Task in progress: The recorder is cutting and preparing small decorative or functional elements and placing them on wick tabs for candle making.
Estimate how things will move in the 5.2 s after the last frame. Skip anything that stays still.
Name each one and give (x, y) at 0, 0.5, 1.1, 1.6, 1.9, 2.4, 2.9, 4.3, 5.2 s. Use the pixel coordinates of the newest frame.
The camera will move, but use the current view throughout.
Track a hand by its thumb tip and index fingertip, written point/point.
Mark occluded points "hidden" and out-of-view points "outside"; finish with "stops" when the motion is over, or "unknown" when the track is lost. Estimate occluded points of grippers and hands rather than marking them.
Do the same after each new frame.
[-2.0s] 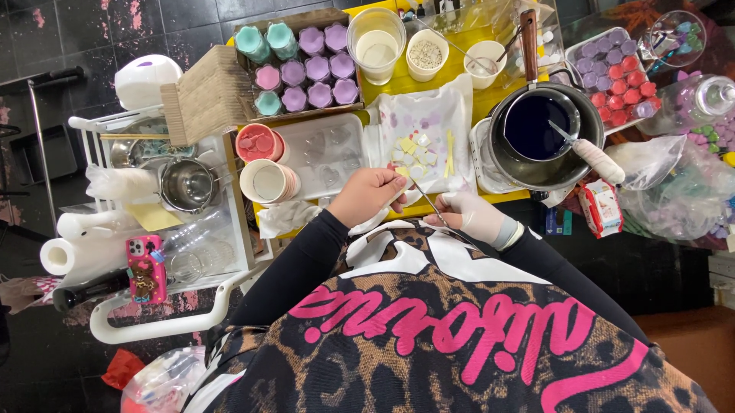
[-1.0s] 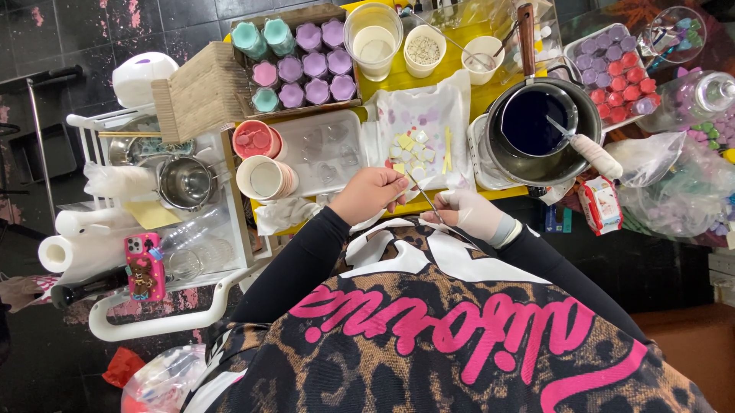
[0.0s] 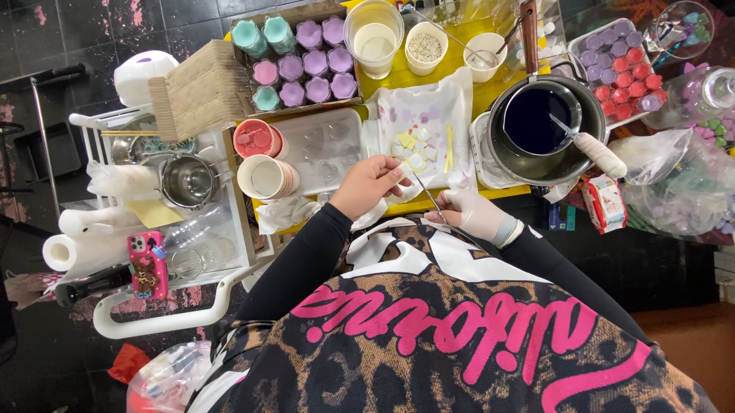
small metal scissors: (433, 202) (431, 199) (431, 197) (430, 196) (429, 195) (429, 191) (434, 201) (430, 200) (440, 188)

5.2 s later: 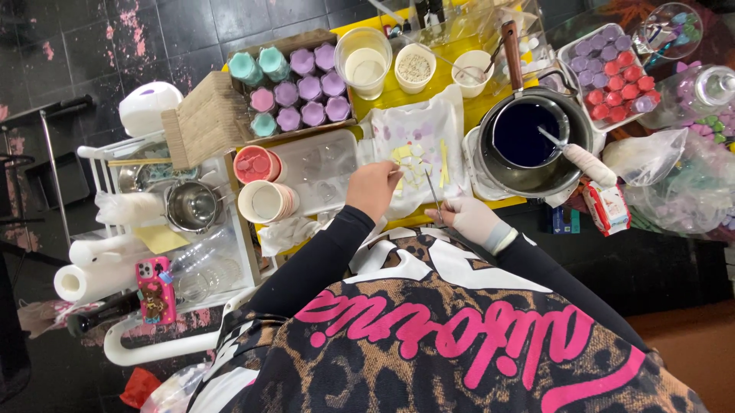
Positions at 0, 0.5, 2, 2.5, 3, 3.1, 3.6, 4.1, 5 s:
small metal scissors: (434, 195) (451, 214) (450, 219) (448, 220) (449, 219) (448, 220) (452, 218) (452, 221) (442, 162)
paper cup of metal wick tabs: (415, 68) (415, 68) (411, 76) (415, 84) (414, 78) (412, 75) (435, 126) stops
paper cup of yellow-stickered tabs: hidden hidden hidden hidden hidden hidden (411, 85) (411, 86) (370, 160)
left hand: (402, 171)/(396, 168) (417, 104)/(421, 88) (419, 102)/(411, 90) (421, 112)/(411, 89) (414, 101)/(411, 98) (418, 100)/(411, 99) (432, 150)/(428, 144) (409, 116)/(417, 98) (371, 189)/(380, 175)
right hand: (431, 215)/(439, 225) (446, 230)/(443, 233) (448, 236)/(445, 236) (448, 236)/(443, 236) (443, 238)/(451, 246) (443, 237)/(453, 246) (451, 235)/(449, 239) (454, 237)/(447, 236) (436, 182)/(435, 142)

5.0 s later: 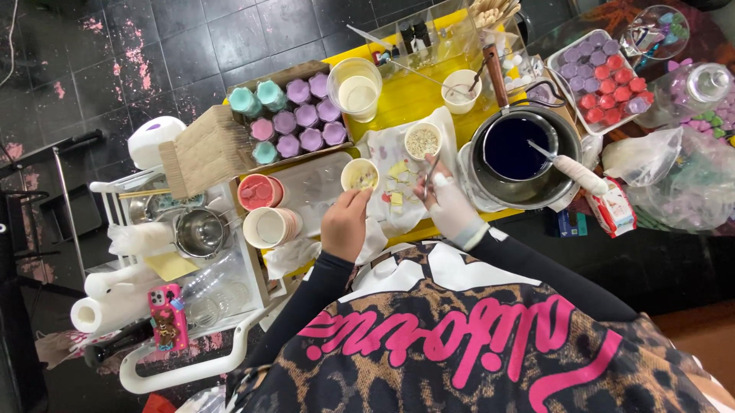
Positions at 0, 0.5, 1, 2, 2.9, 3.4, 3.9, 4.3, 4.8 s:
small metal scissors: (431, 174) (432, 169) (434, 152) (424, 126) (446, 198) (434, 206) (433, 215) (426, 217) (422, 211)
paper cup of metal wick tabs: (423, 141) (440, 146) (442, 128) (429, 91) (403, 82) stops
paper cup of yellow-stickered tabs: (359, 177) (361, 185) (364, 189) (370, 178) (411, 128) (397, 129) stops
white paper cup with spoon: (461, 91) (461, 91) (461, 91) (463, 92) (440, 84) stops
left hand: (363, 204)/(370, 190) (365, 211)/(370, 197) (370, 218)/(377, 203) (379, 211)/(389, 197) (403, 162)/(414, 154) (391, 160)/(397, 151) (400, 172)/(394, 162) (388, 164)/(384, 158) (378, 177)/(381, 161)
right hand: (426, 195)/(423, 156) (433, 185)/(429, 167) (430, 168)/(433, 160) (417, 141)/(419, 111) (427, 214)/(426, 209) (422, 221)/(430, 224) (426, 232)/(430, 235) (419, 234)/(429, 236) (414, 232)/(435, 230)

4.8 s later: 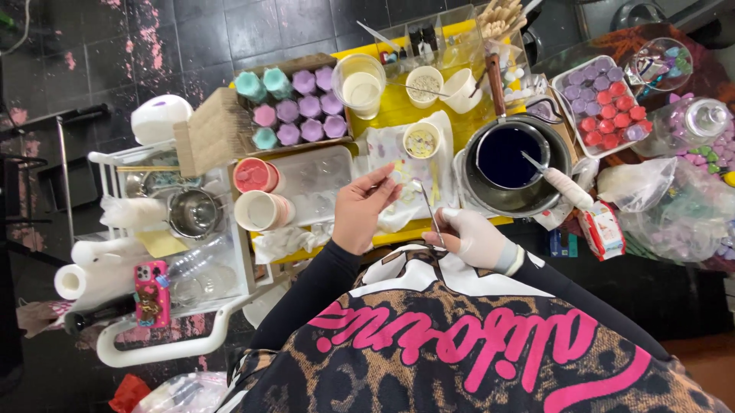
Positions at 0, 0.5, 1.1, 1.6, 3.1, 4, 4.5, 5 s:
small metal scissors: (433, 218) (440, 231) (440, 235) (443, 240) (447, 240) (484, 200) (454, 203) (461, 203)
small yellow adhesive piece: (399, 174) (422, 204) (424, 211) (426, 216) (416, 214) (414, 217) (428, 223) (430, 220)
left hand: (389, 184)/(392, 168) (409, 199)/(392, 162) (411, 208)/(376, 156) (412, 211)/(376, 158) (420, 224)/(419, 168) (403, 234)/(414, 209) (414, 244)/(426, 222) (417, 243)/(429, 218)
right hand: (425, 239)/(445, 237) (432, 256)/(458, 249) (434, 259)/(460, 251) (434, 264)/(461, 254) (447, 264)/(477, 258) (467, 222)/(470, 209) (435, 227)/(452, 194) (438, 223)/(457, 192)

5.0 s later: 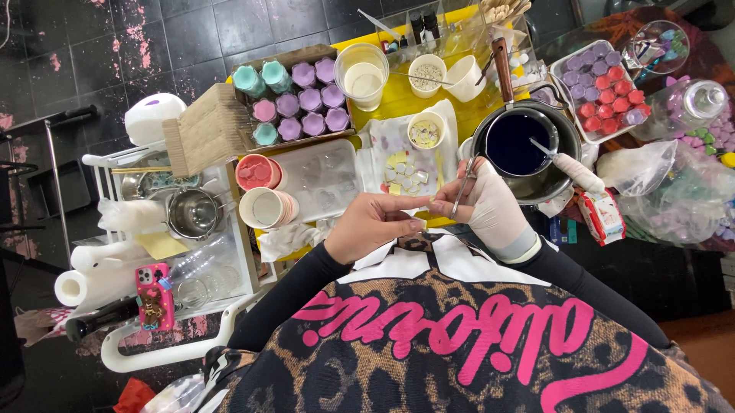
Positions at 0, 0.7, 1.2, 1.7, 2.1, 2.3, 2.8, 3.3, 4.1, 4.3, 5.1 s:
small metal scissors: (462, 187) (468, 185) (469, 178) (430, 214) (430, 213) (429, 213) (428, 210) (426, 185) (432, 167) (433, 171) (424, 193)
small yellow adhesive piece: (430, 203) (410, 195) (408, 180) (415, 176) (416, 175) (415, 175) (415, 174) (420, 153) (426, 135) hidden hidden
left hand: (415, 226)/(428, 201) (401, 204)/(417, 184) (410, 190)/(411, 194) (407, 181)/(408, 183) (410, 182)/(410, 184) (409, 183)/(410, 187) (410, 182)/(408, 187) (415, 155)/(416, 159) (424, 133)/(416, 136) (420, 131)/(415, 132) (396, 179)/(391, 163)
right hand: (437, 207)/(458, 176) (440, 201)/(466, 174) (435, 204)/(449, 187) (418, 240)/(436, 234) (417, 239)/(439, 234) (418, 239)/(438, 233) (415, 237)/(436, 234) (415, 199)/(433, 220) (420, 171)/(430, 185) (420, 180)/(432, 198) (413, 208)/(431, 223)

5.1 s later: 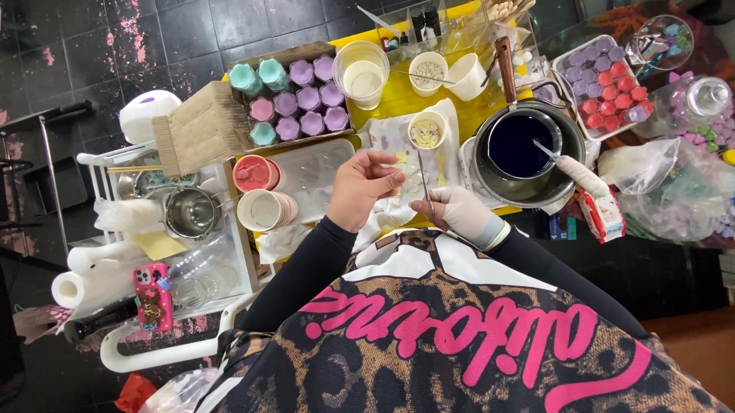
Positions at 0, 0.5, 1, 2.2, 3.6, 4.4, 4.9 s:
small metal scissors: (426, 189) (426, 197) (431, 199) (432, 196) (432, 166) (439, 195) (436, 198)
small yellow adhesive piece: (403, 164) (404, 163) (415, 164) (424, 166) (426, 136) hidden hidden
left hand: (398, 176)/(392, 160) (392, 167)/(394, 153) (403, 163)/(396, 139) (418, 168)/(402, 146) (423, 134)/(411, 119) (404, 160)/(403, 146) (400, 164)/(395, 149)
right hand: (415, 205)/(433, 220) (416, 219)/(419, 225) (417, 224)/(425, 218) (417, 217)/(431, 216) (421, 170)/(431, 186) (428, 203)/(439, 218) (423, 206)/(435, 222)

